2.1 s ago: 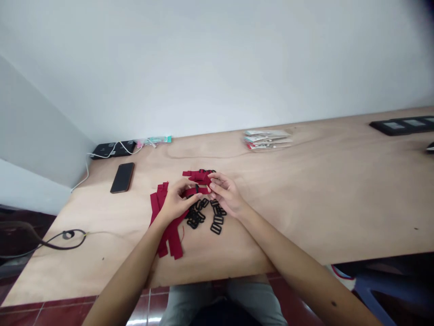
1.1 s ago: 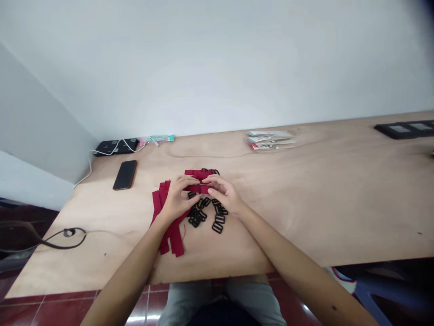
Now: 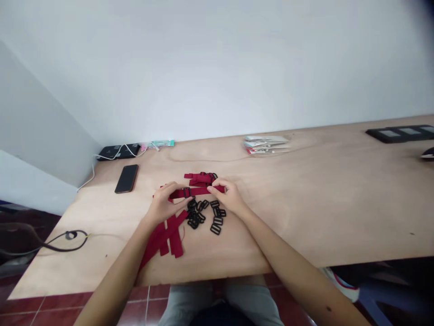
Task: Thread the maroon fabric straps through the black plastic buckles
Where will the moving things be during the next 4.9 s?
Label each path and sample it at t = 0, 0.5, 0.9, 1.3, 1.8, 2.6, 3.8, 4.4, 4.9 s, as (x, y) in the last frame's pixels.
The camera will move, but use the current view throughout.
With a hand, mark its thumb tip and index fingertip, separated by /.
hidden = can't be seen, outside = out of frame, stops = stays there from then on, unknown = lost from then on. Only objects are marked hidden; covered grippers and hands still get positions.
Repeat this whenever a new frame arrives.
black plastic buckle: hidden hidden (202, 205) (204, 192) (204, 188) (199, 194) stops
left hand: (189, 199)/(188, 190) (196, 193)/(202, 192) (190, 190)/(194, 187) (191, 191)/(195, 189) (193, 192)/(200, 190) (200, 204)/(201, 186) (200, 199)/(203, 188) stops
right hand: (208, 188)/(211, 191) (202, 192)/(205, 194) (198, 211)/(200, 208) (204, 191)/(203, 189) (206, 188)/(206, 186) (210, 186)/(212, 188) (209, 187)/(209, 185) (204, 192)/(204, 191) (203, 194)/(204, 192)

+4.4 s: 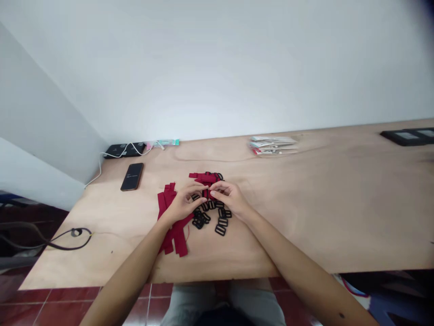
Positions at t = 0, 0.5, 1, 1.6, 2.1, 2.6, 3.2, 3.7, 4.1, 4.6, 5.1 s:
right hand: (210, 192)/(210, 190) (209, 194)/(209, 192) (209, 193)/(210, 189) (209, 193)/(211, 187) (209, 193)/(211, 186) (211, 191)/(209, 185) (210, 192)/(212, 186) (204, 197)/(209, 194) (220, 182)/(216, 180) (214, 186)/(213, 185) (209, 193)/(208, 186)

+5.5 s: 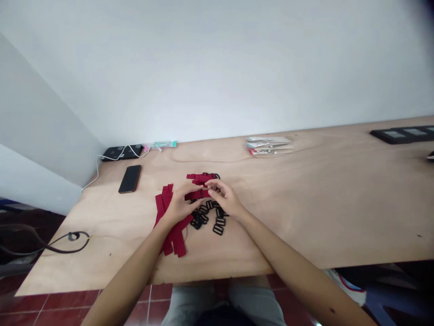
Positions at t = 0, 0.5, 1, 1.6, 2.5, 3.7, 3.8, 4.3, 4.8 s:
maroon fabric strap: (199, 195) (199, 194) (199, 198) (200, 199) (201, 186) (196, 185) stops
maroon fabric strap: hidden hidden hidden hidden (179, 232) (167, 195) (166, 197) (168, 196) (187, 196)
black plastic buckle: hidden hidden hidden hidden hidden (193, 196) (195, 198) (201, 195) (203, 193)
left hand: (204, 199)/(205, 188) (205, 199)/(204, 188) (208, 203)/(208, 193) (210, 207)/(210, 193) (191, 191)/(191, 190) (188, 189)/(189, 188) (187, 189)/(189, 188) (189, 191)/(192, 190) (194, 195)/(199, 195)
right hand: (207, 191)/(205, 186) (209, 193)/(208, 183) (205, 198)/(204, 186) (204, 201)/(207, 201) (220, 182)/(214, 182) (201, 200)/(190, 201) (200, 201)/(192, 203) (205, 196)/(200, 195) (205, 193)/(203, 191)

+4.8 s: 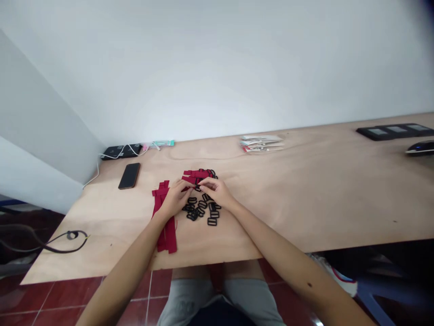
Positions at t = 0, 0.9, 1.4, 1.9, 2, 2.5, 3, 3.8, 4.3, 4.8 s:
maroon fabric strap: (183, 189) (188, 190) (197, 186) (201, 181) (201, 183) (198, 185) (197, 187) stops
left hand: (190, 188)/(195, 188) (193, 189)/(195, 185) (195, 192)/(196, 184) (196, 193)/(196, 184) (197, 194)/(197, 185) (194, 192)/(194, 182) (195, 192)/(196, 183) (195, 193)/(197, 185) (196, 194)/(198, 181) (198, 198)/(204, 189)
right hand: (200, 187)/(198, 185) (197, 189)/(200, 191) (207, 180)/(207, 182) (208, 180)/(205, 175) (206, 183)/(205, 179) (205, 181)/(205, 180) (204, 182)/(203, 183) (201, 186)/(197, 187) (199, 190)/(200, 186) (196, 194)/(196, 184)

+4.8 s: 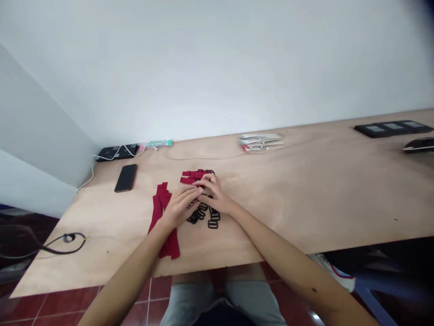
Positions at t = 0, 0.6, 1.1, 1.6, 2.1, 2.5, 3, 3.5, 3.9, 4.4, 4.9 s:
maroon fabric strap: (195, 191) (195, 188) (196, 190) (186, 187) (189, 185) (188, 183) (192, 190) (193, 194) stops
black plastic buckle: hidden hidden hidden (193, 201) (193, 201) (195, 197) (199, 191) (199, 196) (199, 197) (196, 194) (198, 192)
left hand: (198, 200)/(204, 191) (190, 193)/(194, 184) (192, 191)/(196, 190) (188, 185)/(190, 184) (187, 186)/(192, 185) (184, 186)/(190, 188) (190, 190)/(193, 193) (192, 193)/(194, 197) (193, 195)/(196, 198) (195, 192)/(197, 193) (200, 197)/(199, 189)
right hand: (196, 197)/(195, 186) (203, 187)/(204, 188) (200, 190)/(200, 185) (192, 203)/(193, 200) (194, 205)/(193, 200) (196, 199)/(193, 196) (200, 192)/(197, 185) (200, 195)/(197, 186) (199, 197)/(197, 188) (197, 195)/(201, 193) (197, 194)/(201, 194)

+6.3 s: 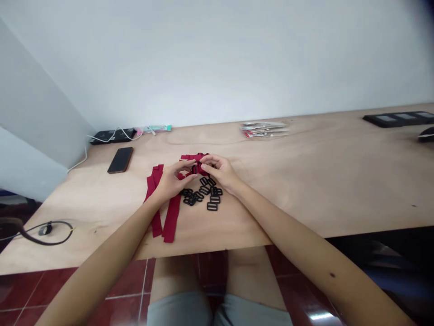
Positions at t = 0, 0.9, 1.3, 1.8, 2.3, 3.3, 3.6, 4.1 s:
right hand: (201, 166)/(201, 162) (198, 170)/(200, 168) (199, 169)/(198, 161) (200, 167)/(202, 162) (200, 168)/(204, 165) (196, 168)/(198, 168) (209, 157)/(210, 158) (209, 156)/(214, 158)

